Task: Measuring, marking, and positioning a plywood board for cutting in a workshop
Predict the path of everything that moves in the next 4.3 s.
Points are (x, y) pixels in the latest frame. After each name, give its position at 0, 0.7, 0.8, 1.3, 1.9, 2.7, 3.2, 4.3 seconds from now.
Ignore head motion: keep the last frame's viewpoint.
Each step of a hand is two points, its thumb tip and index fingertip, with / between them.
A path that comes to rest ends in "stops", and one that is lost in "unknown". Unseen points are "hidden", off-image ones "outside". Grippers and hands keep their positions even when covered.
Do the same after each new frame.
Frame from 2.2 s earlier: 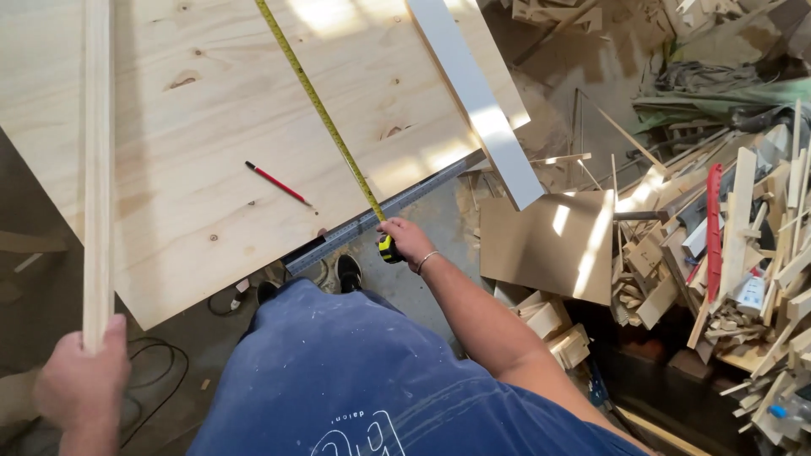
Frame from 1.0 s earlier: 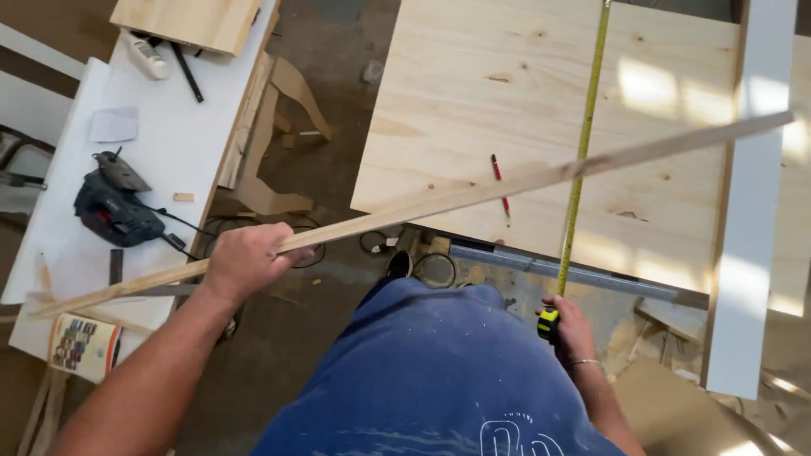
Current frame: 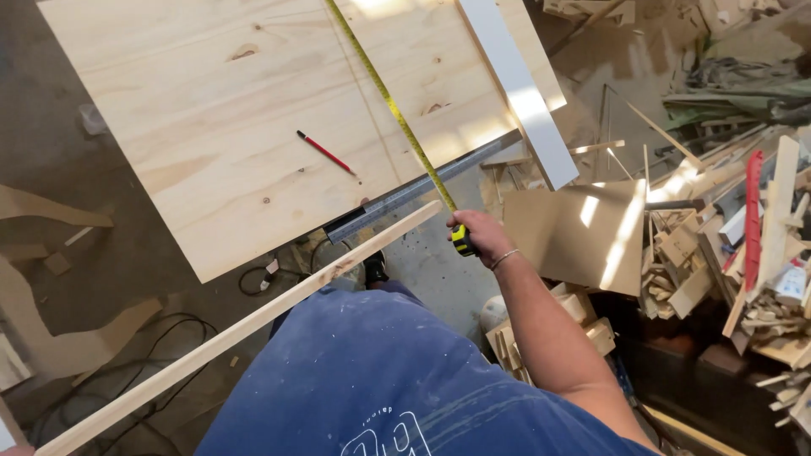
long thin wooden strip: (209, 351) (214, 304) (219, 303) (229, 289) (237, 276) stops
yellow and black tape measure: (463, 239) (446, 258) (445, 255) (442, 258) (438, 261) stops
left hand: (98, 415)/(72, 435) (179, 338)/(141, 354) (191, 335)/(153, 350) (215, 313)/(176, 327) (223, 298)/(187, 309) stops
right hand: (455, 212)/(449, 222) (438, 230)/(432, 245) (436, 229)/(431, 244) (436, 233)/(430, 247) stops

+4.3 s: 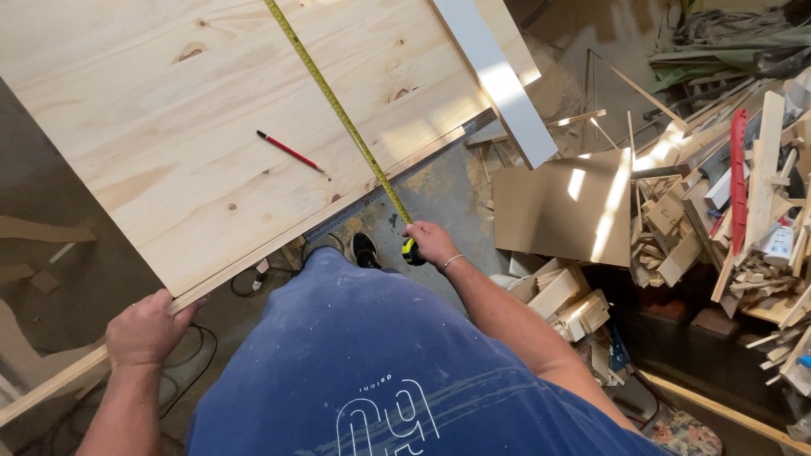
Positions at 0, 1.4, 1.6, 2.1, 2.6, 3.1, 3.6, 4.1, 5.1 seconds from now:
yellow and black tape measure: (413, 251) (405, 245) (403, 241) (396, 228) (393, 223) (391, 220) stops
left hand: (202, 304)/(162, 320) (202, 306)/(158, 321) (201, 306)/(159, 321) (200, 305)/(161, 320) (199, 305)/(162, 319) (203, 304)/(164, 318) (203, 305)/(164, 319) (202, 304)/(165, 318) (203, 302)/(177, 302)
right hand: (409, 227)/(403, 237) (403, 220)/(406, 231) (399, 214)/(403, 226) (393, 202)/(403, 216) (391, 196)/(397, 211) (391, 194)/(396, 209) stops

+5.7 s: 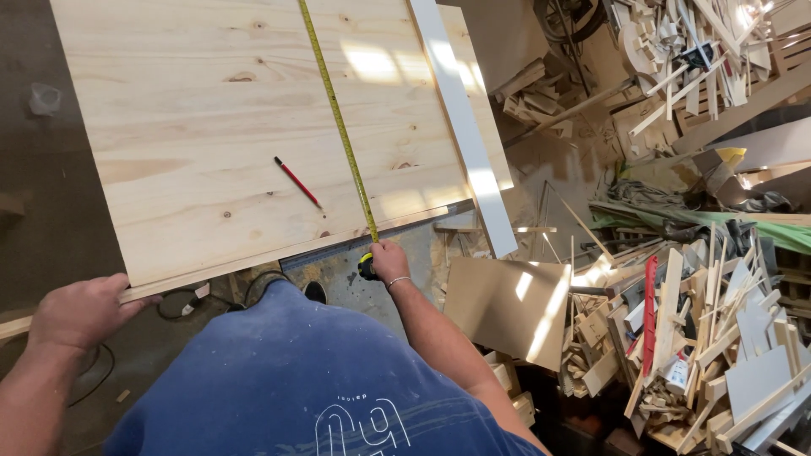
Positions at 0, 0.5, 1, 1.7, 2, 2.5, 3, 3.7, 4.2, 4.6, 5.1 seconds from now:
long thin wooden strip: (171, 284) (168, 283) (168, 283) (168, 285) (168, 285) (154, 288) (159, 288) (165, 286) stops

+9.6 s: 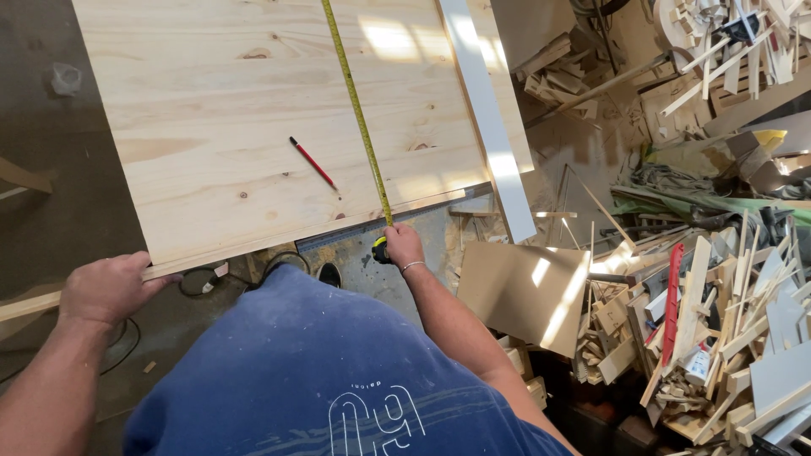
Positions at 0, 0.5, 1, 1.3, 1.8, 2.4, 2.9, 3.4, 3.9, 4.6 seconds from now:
long thin wooden strip: (185, 263) (185, 264) (185, 264) (185, 264) (185, 264) (185, 263) (185, 264) (184, 269) (160, 306) (123, 373)
left hand: (173, 280)/(143, 274) (173, 280)/(141, 275) (173, 281)/(142, 276) (172, 281)/(142, 275) (172, 281)/(141, 276) (172, 281)/(141, 275) (170, 280)/(142, 276) (172, 286)/(137, 285) (171, 318)/(142, 312) (157, 354)/(147, 361)
right hand: (389, 231)/(391, 241) (388, 231)/(391, 241) (388, 231)/(391, 242) (388, 232)/(392, 242) (389, 232)/(392, 242) (388, 230)/(391, 241) (389, 232)/(393, 241) (389, 232)/(392, 242) (387, 224)/(385, 228) (372, 241)/(367, 245)

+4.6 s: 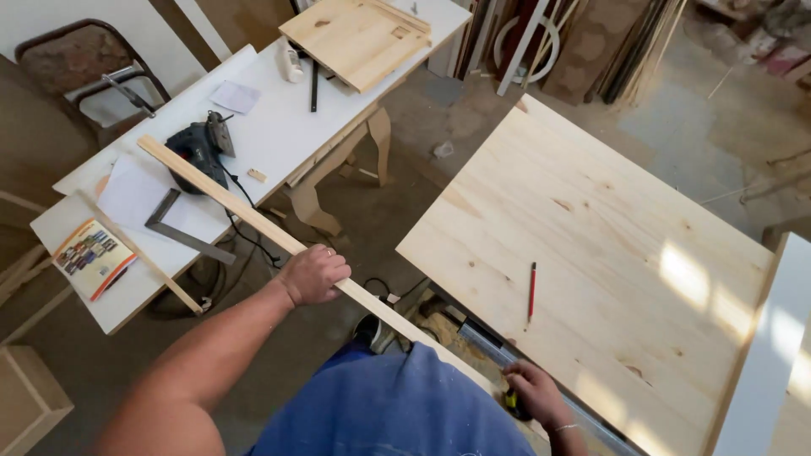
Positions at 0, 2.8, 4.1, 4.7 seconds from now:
yellow and black tape measure: (514, 400) (303, 216) hidden hidden
long white board: (767, 374) (767, 374) (767, 374) (744, 385)
left hand: (341, 281)/(335, 279) (246, 192)/(286, 191) unknown
right hand: (509, 378)/(502, 377) (281, 191)/(312, 187) (551, 396)/(556, 406) outside

